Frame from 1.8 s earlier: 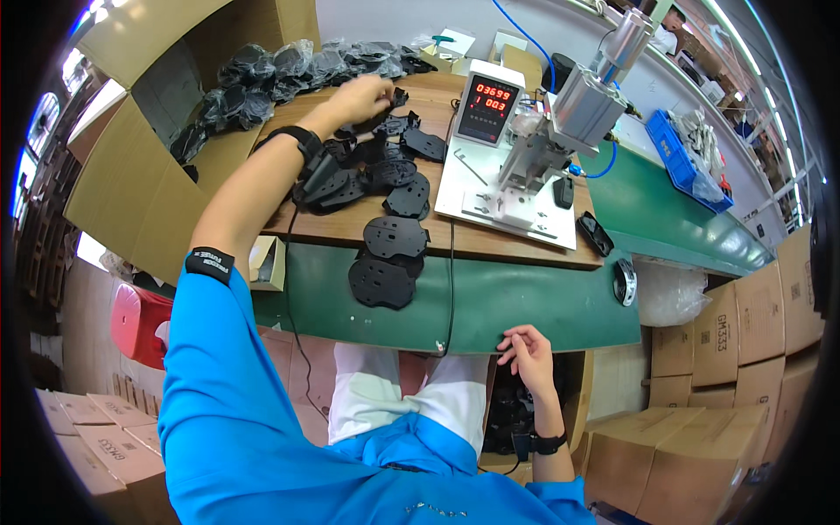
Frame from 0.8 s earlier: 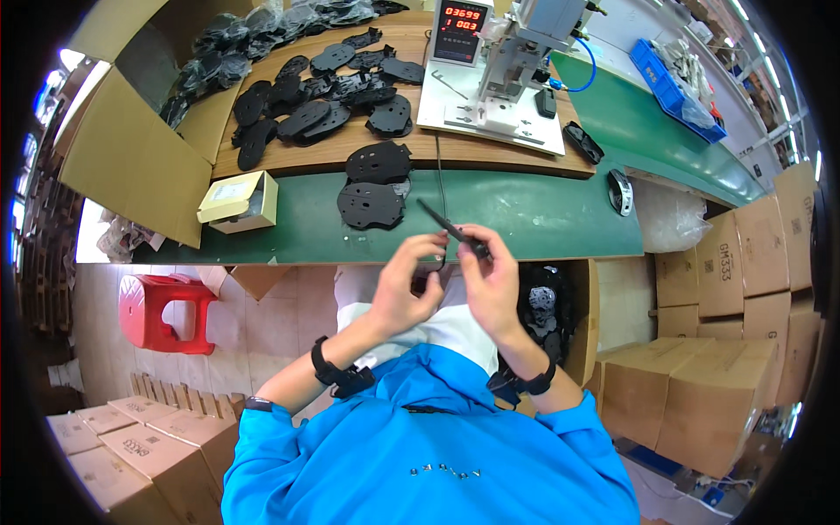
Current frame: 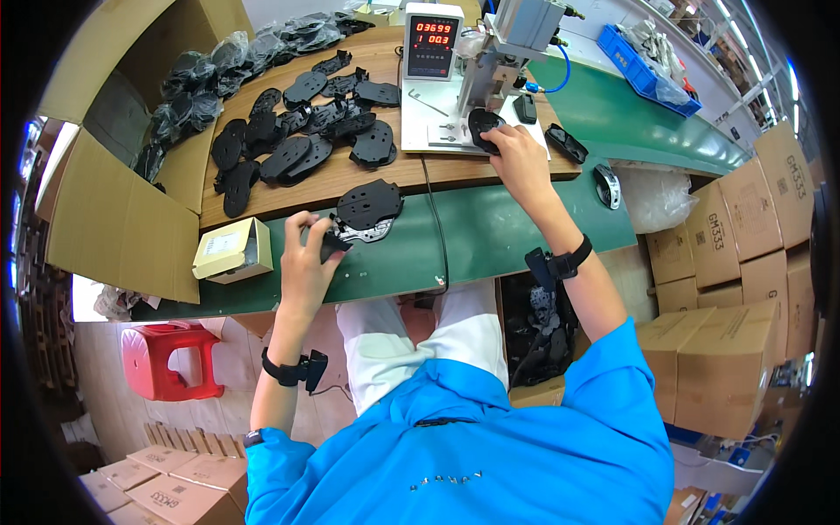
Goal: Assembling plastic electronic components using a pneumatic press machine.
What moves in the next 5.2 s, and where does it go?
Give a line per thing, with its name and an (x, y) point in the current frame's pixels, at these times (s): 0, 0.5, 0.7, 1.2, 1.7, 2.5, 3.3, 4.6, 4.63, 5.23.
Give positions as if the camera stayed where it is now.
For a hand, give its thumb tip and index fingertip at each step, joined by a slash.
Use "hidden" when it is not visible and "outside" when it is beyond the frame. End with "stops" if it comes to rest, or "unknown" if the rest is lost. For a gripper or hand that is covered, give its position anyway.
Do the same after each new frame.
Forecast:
black plastic base plate: (486, 129) (482, 124) (480, 125) (481, 128) (483, 133) (477, 128) (477, 129) (548, 312) stops
black plastic base plate: (331, 243) (318, 245) (321, 244) (325, 244) (314, 257) (401, 154) (417, 142) (481, 129) (483, 129) (476, 127)
left hand: (339, 254)/(332, 219) (322, 266)/(316, 240) (321, 272)/(323, 243) (325, 274)/(328, 244) (308, 277)/(304, 245) (384, 191)/(406, 160) (408, 168)/(428, 143) (470, 157)/(496, 137) (471, 157)/(496, 137) (466, 160)/(488, 140)
right hand: (496, 157)/(486, 138) (490, 153)/(483, 133) (489, 151)/(481, 130) (490, 154)/(483, 133) (491, 157)/(484, 144) (488, 152)/(480, 145) (485, 150)/(480, 144) (556, 327)/(558, 320) stops

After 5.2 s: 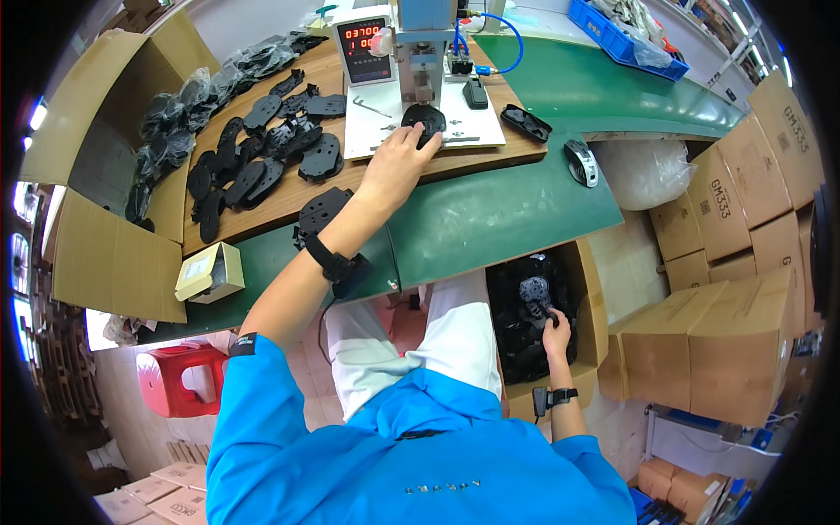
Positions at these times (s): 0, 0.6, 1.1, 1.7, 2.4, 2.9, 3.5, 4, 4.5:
black plastic base plate: (423, 123) (432, 122) (428, 126) (428, 126) (427, 125) (426, 126) (543, 302) (541, 296) hidden
black plastic base plate: (324, 210) (324, 210) (324, 210) (310, 189) (295, 165) (362, 183) (428, 119) (429, 122) (428, 127)
left hand: (417, 159)/(437, 134) (423, 155)/(445, 131) (412, 145)/(422, 119) (368, 169)/(372, 136) (306, 181)/(316, 157) (351, 210)/(361, 179) (427, 146)/(443, 131) (421, 150)/(441, 132) (413, 148)/(429, 116)
right hand: (550, 319)/(550, 309) (548, 311)/(548, 302) (471, 208)/(465, 173) (443, 144)/(436, 138) (441, 144)/(432, 137) (444, 147)/(433, 136) (548, 312)/(553, 300) (554, 320)/(559, 307) (461, 202)/(457, 165)

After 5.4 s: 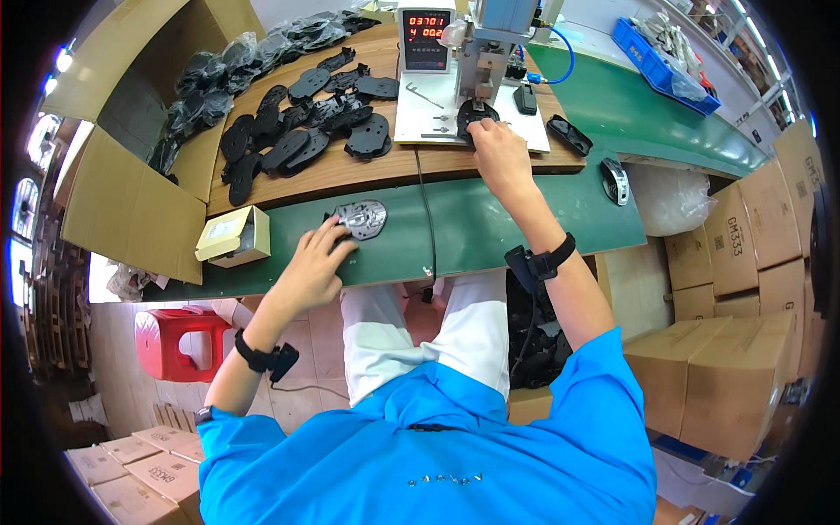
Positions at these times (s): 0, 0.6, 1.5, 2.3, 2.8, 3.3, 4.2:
black plastic base plate: (476, 121) (477, 120) (539, 327) (558, 324) hidden hidden hidden
black plastic base plate: (358, 219) (347, 254) (505, 123) (502, 119) (495, 123) (480, 116) (483, 122)
left hand: (329, 271)/(353, 248) (333, 294)/(360, 272) (465, 146)/(494, 131) (462, 145)/(485, 127) (457, 143)/(477, 115) (470, 148)/(472, 113) (367, 140)/(345, 144)
right hand: (486, 148)/(479, 138) (486, 145)/(479, 137) (545, 341)/(546, 327) (545, 329)/(549, 318) (505, 222)/(508, 194) (482, 139)/(479, 131) (485, 143)/(480, 136)

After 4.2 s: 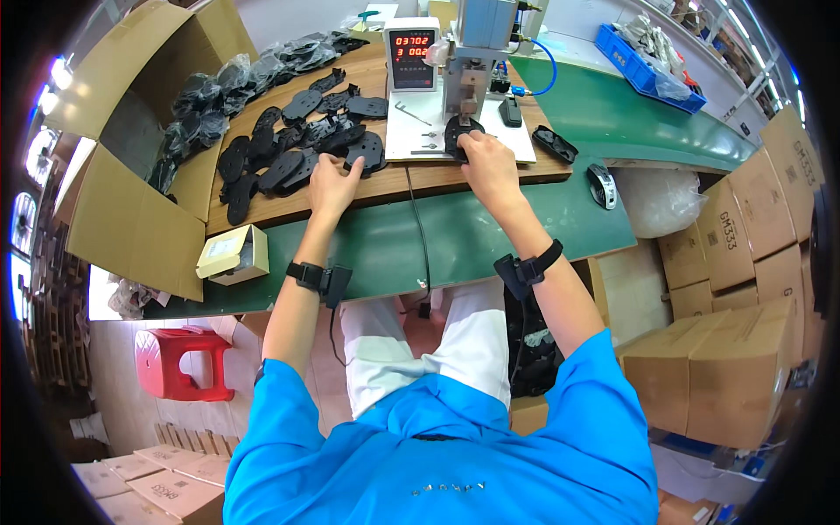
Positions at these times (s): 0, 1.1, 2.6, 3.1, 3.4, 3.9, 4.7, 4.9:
black plastic base plate: (463, 136) (461, 137) (544, 330) hidden hidden hidden hidden hidden
black plastic base plate: (365, 151) (377, 189) (460, 136) stops
black plastic base plate: (341, 136) (341, 136) (341, 136) (341, 136) (341, 136) (349, 142) (368, 183) (371, 183)
left hand: (358, 160)/(337, 164) (363, 228)/(376, 199) (449, 160)/(470, 136) (448, 160)/(461, 131) (443, 165)/(454, 127) (324, 160)/(335, 140) (361, 218)/(374, 192) (366, 219)/(377, 191)
right hand: (471, 157)/(465, 150) (470, 157)/(463, 151) (543, 324)/(546, 313) (473, 167)/(471, 143) (468, 157)/(466, 148) (473, 157)/(467, 150) stops

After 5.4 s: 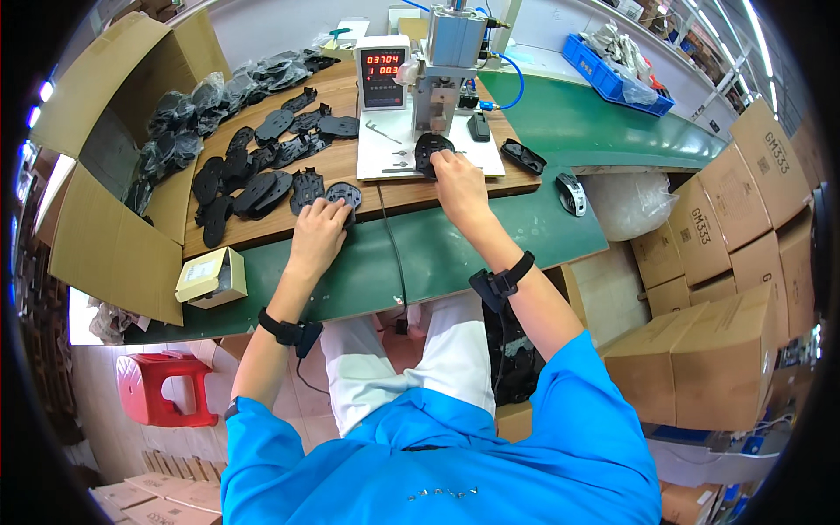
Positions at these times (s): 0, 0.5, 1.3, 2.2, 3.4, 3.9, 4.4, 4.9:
black plastic base plate: (433, 154) (484, 272) (533, 337) hidden hidden hidden hidden hidden
black plastic base plate: (343, 199) (429, 159) (439, 149) (439, 147) (434, 152) (434, 154) (518, 313) (532, 358)
black plastic base plate: (306, 189) (306, 189) (306, 189) (306, 189) (329, 206) (333, 200) (437, 158) (437, 150)
left hand: (342, 232)/(350, 204) (417, 189)/(440, 167) (425, 178)/(443, 157) (426, 176)/(438, 135) (324, 236)/(331, 211) (327, 228)/(335, 201) (417, 187)/(441, 166) (427, 176)/(443, 154)
right hand: (447, 179)/(439, 167) (491, 285)/(496, 269) (537, 341)/(540, 333) (444, 175)/(441, 163) (448, 172)/(441, 166) (444, 173)/(440, 164) (521, 319)/(524, 310) (535, 362)/(539, 356)

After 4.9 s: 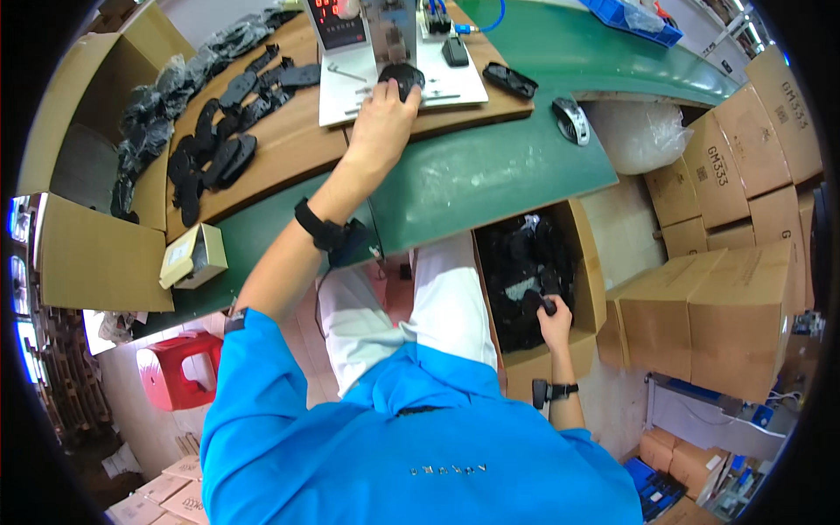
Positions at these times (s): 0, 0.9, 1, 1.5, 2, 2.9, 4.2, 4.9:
black plastic base plate: (402, 83) (397, 89) (404, 86) (401, 88) (398, 87) (398, 82) (551, 280) hidden
black plastic base plate: (220, 161) (220, 161) (220, 161) (220, 161) (226, 157) (297, 143) (402, 81) (400, 83)
left hand: (396, 112)/(412, 87) (384, 117)/(393, 92) (391, 118)/(400, 91) (336, 124)/(327, 73) (235, 171)/(214, 166) (292, 156)/(286, 134) (402, 107)/(414, 91) (395, 110)/(402, 72)
right hand: (542, 307)/(546, 300) (468, 185)/(465, 156) (435, 140)/(426, 108) (417, 112)/(409, 97) (413, 115)/(403, 97) (415, 99)/(407, 87) (551, 286)/(557, 275) (421, 112)/(411, 94)

